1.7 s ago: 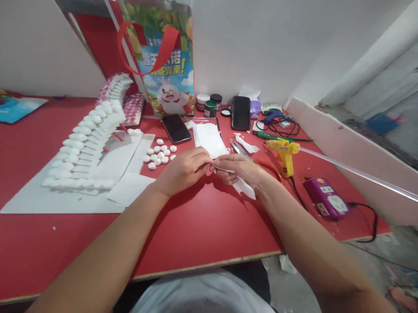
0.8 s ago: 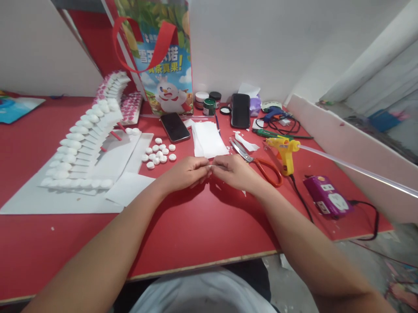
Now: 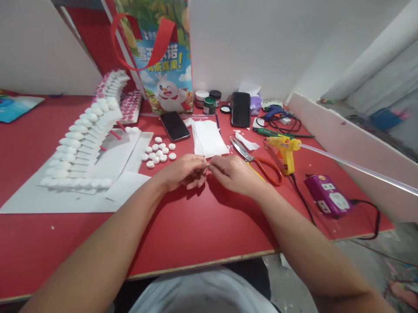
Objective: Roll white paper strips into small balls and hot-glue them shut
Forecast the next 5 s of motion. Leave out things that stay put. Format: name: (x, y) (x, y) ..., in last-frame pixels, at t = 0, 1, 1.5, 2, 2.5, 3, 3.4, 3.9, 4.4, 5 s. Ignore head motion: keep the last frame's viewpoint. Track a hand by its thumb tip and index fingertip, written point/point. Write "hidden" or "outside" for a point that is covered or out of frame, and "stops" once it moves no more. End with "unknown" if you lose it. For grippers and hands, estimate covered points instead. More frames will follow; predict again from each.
white paper strip: (209, 163) (208, 160) (231, 184) (231, 183) (231, 181) (227, 179) (228, 178) (230, 177) (230, 180) (228, 180)
left hand: (210, 165)/(204, 173) (206, 160)/(202, 166) (211, 158)/(208, 168) (210, 162)/(208, 169) (213, 162)/(218, 159) (210, 155)/(214, 161) (211, 154)/(215, 157) (212, 153)/(217, 156) (212, 156)/(216, 162) (214, 155)/(217, 162)
right hand: (212, 166)/(215, 175) (213, 162)/(208, 163) (213, 158)/(219, 167) (215, 158)/(218, 165) (214, 157)/(219, 161) (213, 147)/(215, 158) (215, 151)/(212, 155) (214, 153)/(213, 154) (213, 156)/(218, 159) (210, 154)/(217, 159)

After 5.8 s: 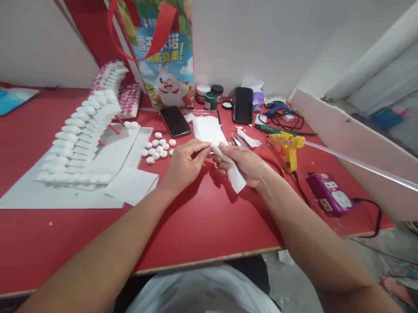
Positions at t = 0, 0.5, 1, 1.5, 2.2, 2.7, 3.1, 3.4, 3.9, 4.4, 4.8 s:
white paper strip: (231, 169) (234, 172) (231, 179) (229, 174) (230, 180) (232, 180) (229, 174) (231, 170) (229, 176) (228, 164) (230, 166)
left hand: (212, 148)/(216, 151) (210, 148)/(215, 150) (212, 152)/(216, 158) (210, 151)/(216, 154) (213, 152)/(216, 161) (217, 150)/(223, 152) (211, 147)/(217, 150) (209, 146)/(214, 147) (213, 150)/(222, 143) (211, 146)/(217, 147) (214, 146)/(216, 148)
right hand: (216, 142)/(216, 155) (213, 148)/(217, 149) (211, 154)/(218, 159) (215, 148)/(214, 155) (212, 153)/(218, 160) (212, 147)/(220, 157) (211, 144)/(213, 152) (211, 148)/(217, 153) (213, 145)/(219, 153) (219, 133)/(215, 150) (216, 140)/(215, 153)

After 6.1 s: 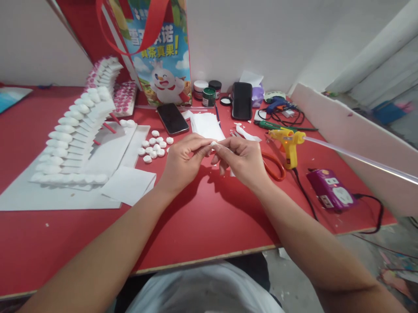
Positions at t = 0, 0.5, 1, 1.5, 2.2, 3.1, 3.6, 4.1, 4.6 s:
white paper strip: (216, 145) (229, 159) (222, 152) (228, 159) (223, 164) (221, 164) (225, 156) (216, 155) (215, 156)
right hand: (209, 142)/(215, 154) (218, 139)/(216, 148) (211, 145)/(213, 151) (215, 133)/(213, 156) (207, 147)/(216, 163) (211, 139)/(211, 157) (215, 138)/(214, 151) (212, 143)/(216, 158) (214, 146)/(226, 162)

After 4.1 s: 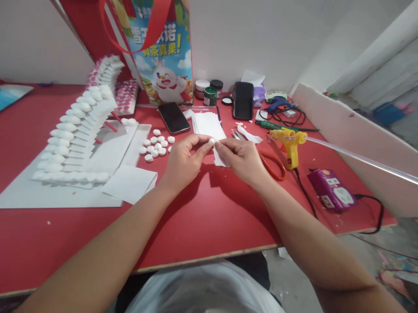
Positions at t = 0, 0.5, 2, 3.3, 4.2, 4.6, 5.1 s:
white paper strip: (217, 155) (217, 156) (227, 156) (214, 147) (219, 144) (215, 147) (224, 152)
left hand: (216, 143)/(215, 143) (216, 144)/(220, 143) (213, 143)/(218, 145) (221, 146)/(218, 150) (217, 148)/(223, 143) (224, 148)/(220, 153) (216, 146)/(216, 147)
right hand: (214, 142)/(218, 158) (215, 145)/(228, 161) (218, 139)/(216, 147) (214, 149)/(219, 162) (218, 145)/(219, 157) (214, 148)/(215, 160) (222, 139)/(213, 149)

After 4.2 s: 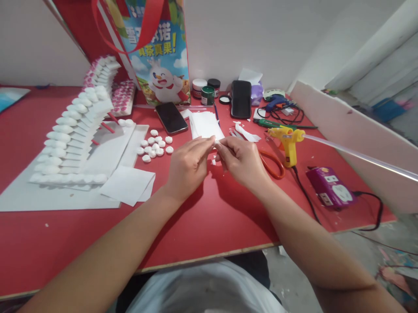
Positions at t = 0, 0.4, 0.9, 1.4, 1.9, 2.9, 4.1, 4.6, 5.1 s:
white paper strip: (216, 143) (211, 146) (221, 151) (214, 147) (213, 143) (215, 144) (212, 140) (214, 143) (216, 147)
left hand: (213, 147)/(220, 142) (221, 147)/(217, 152) (213, 145)/(212, 146) (211, 145)/(211, 145) (216, 142)/(214, 144) (217, 146)/(226, 148) (214, 142)/(218, 143) (217, 144)/(219, 144) (213, 143)/(215, 144)
right hand: (215, 144)/(217, 156) (210, 148)/(212, 159) (219, 139)/(210, 149) (209, 146)/(210, 148) (210, 143)/(215, 155) (211, 144)/(216, 154) (210, 143)/(214, 158) (210, 144)/(213, 155) (217, 135)/(212, 146)

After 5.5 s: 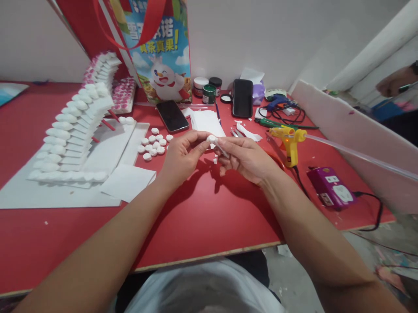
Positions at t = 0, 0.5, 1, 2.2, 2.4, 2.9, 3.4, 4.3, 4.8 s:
left hand: (218, 140)/(215, 141) (217, 139)/(217, 140) (219, 143)/(223, 133) (222, 141)/(224, 147) (221, 142)/(221, 142) (218, 142)/(221, 138) (219, 144)/(220, 138) (218, 150)/(219, 149) (215, 147)/(214, 141)
right hand: (217, 141)/(213, 147) (216, 142)/(227, 162) (220, 137)/(221, 155) (212, 140)/(221, 148) (215, 141)/(222, 149) (216, 138)/(221, 148) (217, 142)/(217, 151) (217, 148)/(220, 155) (220, 142)/(217, 150)

